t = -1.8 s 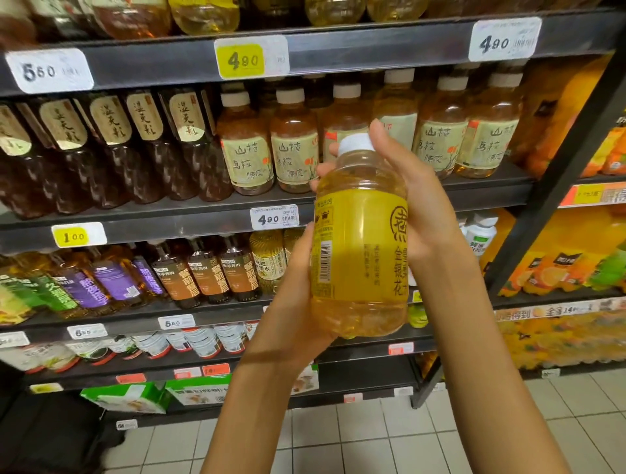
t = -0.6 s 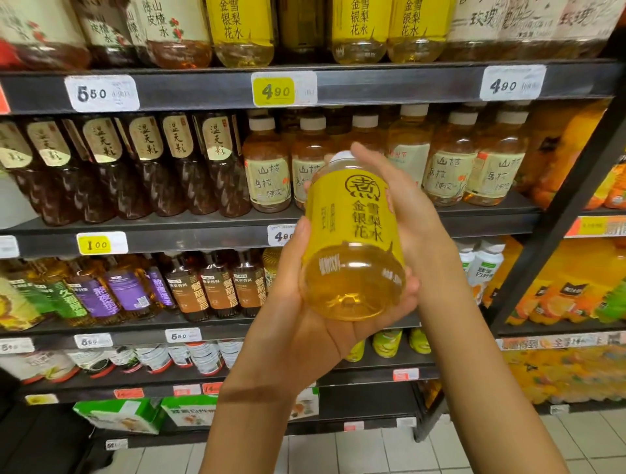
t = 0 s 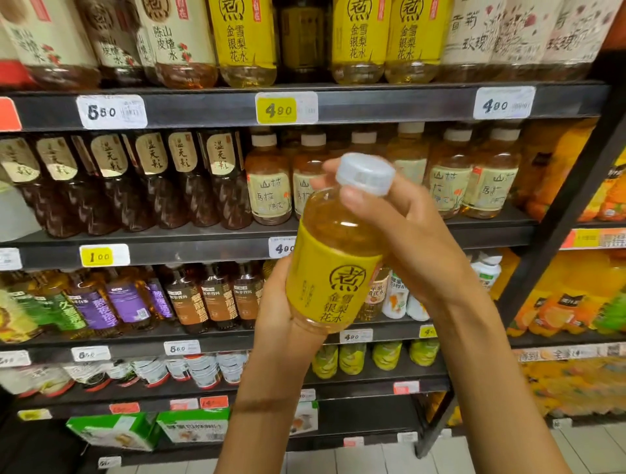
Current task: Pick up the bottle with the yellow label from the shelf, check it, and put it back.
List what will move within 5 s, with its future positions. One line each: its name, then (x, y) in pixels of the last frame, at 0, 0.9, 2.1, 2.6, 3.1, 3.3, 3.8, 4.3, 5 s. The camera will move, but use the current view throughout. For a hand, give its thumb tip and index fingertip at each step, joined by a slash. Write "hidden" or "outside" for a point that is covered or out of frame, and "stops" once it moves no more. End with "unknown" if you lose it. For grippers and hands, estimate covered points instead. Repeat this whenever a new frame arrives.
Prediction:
yellow-label bottle with white cap: (337, 254) (356, 244) (354, 226) (354, 223) (353, 219) (356, 221) (352, 222) (364, 228) (363, 223)
left hand: (315, 249)/(334, 252) (339, 252)/(363, 242) (337, 232)/(353, 226) (319, 215)/(389, 234) (338, 210)/(388, 224) (343, 230)/(377, 231) (371, 296)/(348, 228) (374, 279)/(348, 197) (396, 282)/(364, 221)
right hand: (344, 191)/(328, 167) (378, 146)/(344, 160) (356, 129)/(332, 160) (348, 144)/(325, 163) (345, 151)/(323, 177) (348, 132)/(321, 144) (361, 158)/(341, 137) (371, 232)/(361, 185) (370, 148)/(352, 163)

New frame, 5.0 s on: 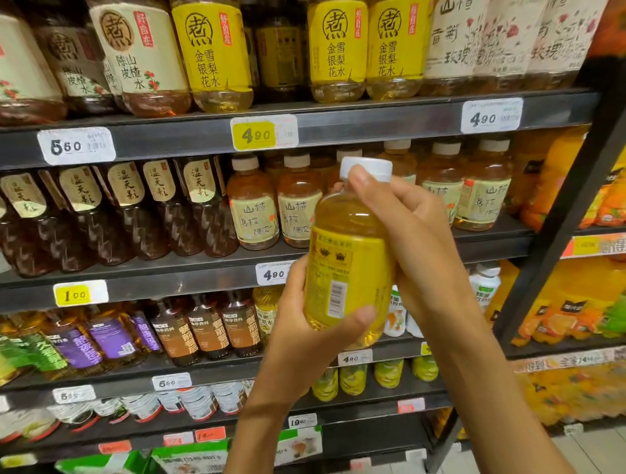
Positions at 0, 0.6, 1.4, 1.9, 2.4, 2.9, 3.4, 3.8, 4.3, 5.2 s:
yellow-label bottle with white cap: (349, 259) (346, 253) (345, 260) (337, 250) (329, 260) (353, 267) (324, 260) (328, 277) (349, 238) (339, 246)
left hand: (389, 328)/(351, 253) (336, 281)/(351, 254) (328, 285)/(353, 264) (282, 258)/(381, 252) (296, 274)/(372, 275) (391, 385)/(369, 285) (354, 319)/(302, 227) (363, 351)/(323, 247) (363, 307)/(325, 227) (300, 259)/(336, 234)
right hand: (351, 179)/(334, 193) (351, 145)/(321, 171) (346, 136)/(314, 174) (333, 148)/(305, 167) (315, 164)/(300, 186) (344, 128)/(308, 124) (328, 270)/(308, 185) (334, 246)/(301, 197) (359, 143)/(331, 145) (350, 114)/(308, 163)

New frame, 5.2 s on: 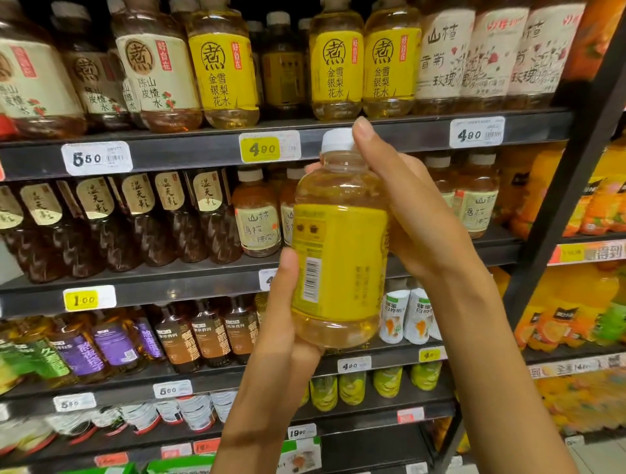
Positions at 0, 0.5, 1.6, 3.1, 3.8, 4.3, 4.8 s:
yellow-label bottle with white cap: (339, 246) (351, 254) (383, 245) (350, 258) (363, 242) (357, 255) (350, 251)
left hand: (306, 255)/(336, 237) (323, 269)/(336, 244) (338, 240)/(426, 271) (369, 320)/(326, 235) (381, 308)/(339, 228) (344, 284)/(345, 259) (348, 281)/(349, 250)
right hand: (349, 131)/(312, 173) (352, 144)/(331, 165) (377, 160)/(377, 183) (397, 209)/(348, 176) (377, 137)/(354, 155) (374, 142)/(329, 172) (368, 142)/(334, 164)

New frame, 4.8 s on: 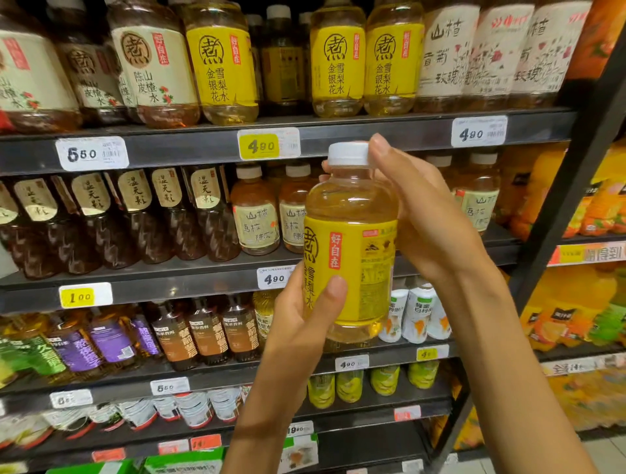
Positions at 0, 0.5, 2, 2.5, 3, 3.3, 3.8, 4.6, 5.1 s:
yellow-label bottle with white cap: (349, 252) (353, 254) (350, 227) (358, 235) (361, 244) (372, 260) (369, 256) (361, 233) (328, 85)
left hand: (347, 283)/(349, 250) (347, 280)/(363, 259) (371, 301)/(364, 261) (383, 296)/(330, 220) (383, 310)/(347, 237) (391, 349)/(365, 261) (345, 276)/(365, 249) (328, 232)/(355, 224) (357, 148)/(312, 96)
right hand: (369, 141)/(334, 163) (353, 148)/(333, 159) (354, 143)/(341, 116) (358, 249)/(348, 148) (374, 236)/(344, 154) (372, 184)/(335, 169) (398, 128)/(341, 150) (377, 106)/(337, 139) outside

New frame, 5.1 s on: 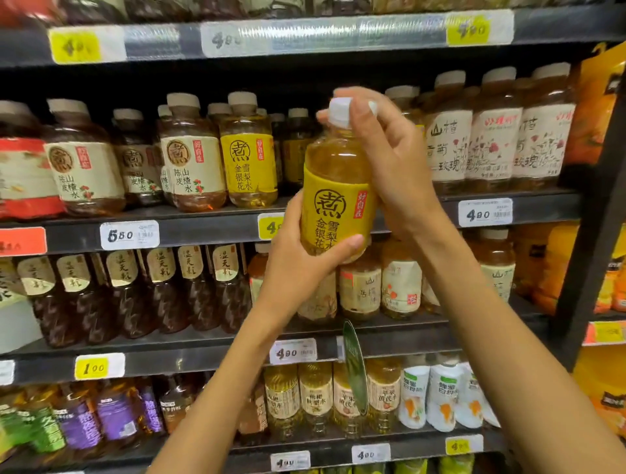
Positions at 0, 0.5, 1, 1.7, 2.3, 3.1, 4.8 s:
yellow-label bottle with white cap: (338, 186) (307, 152) (302, 150) stops
yellow-label bottle with white cap: (347, 155) (347, 155) (347, 155) (347, 155) (352, 141) (380, 208) (382, 331)
left hand: (366, 238)/(325, 189) (323, 180)/(281, 150) (321, 181)/(274, 156) (313, 181)/(281, 152) (340, 188)/(331, 161) (399, 259)/(374, 223) (400, 400)/(385, 360)
right hand: (354, 108)/(335, 102) (309, 82)/(308, 72) (294, 107)/(313, 81) (305, 102)/(321, 85) (339, 105)/(363, 82) (385, 125)/(365, 150) (376, 229)/(346, 253)

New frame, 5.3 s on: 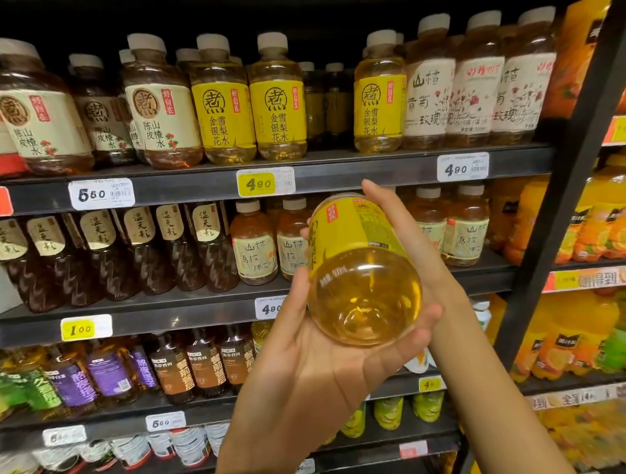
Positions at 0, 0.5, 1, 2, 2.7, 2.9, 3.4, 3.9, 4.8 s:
yellow-label bottle with white cap: (357, 269) (357, 266) (348, 276) (345, 272) (349, 287) (349, 286) (367, 299) (356, 307) (354, 312)

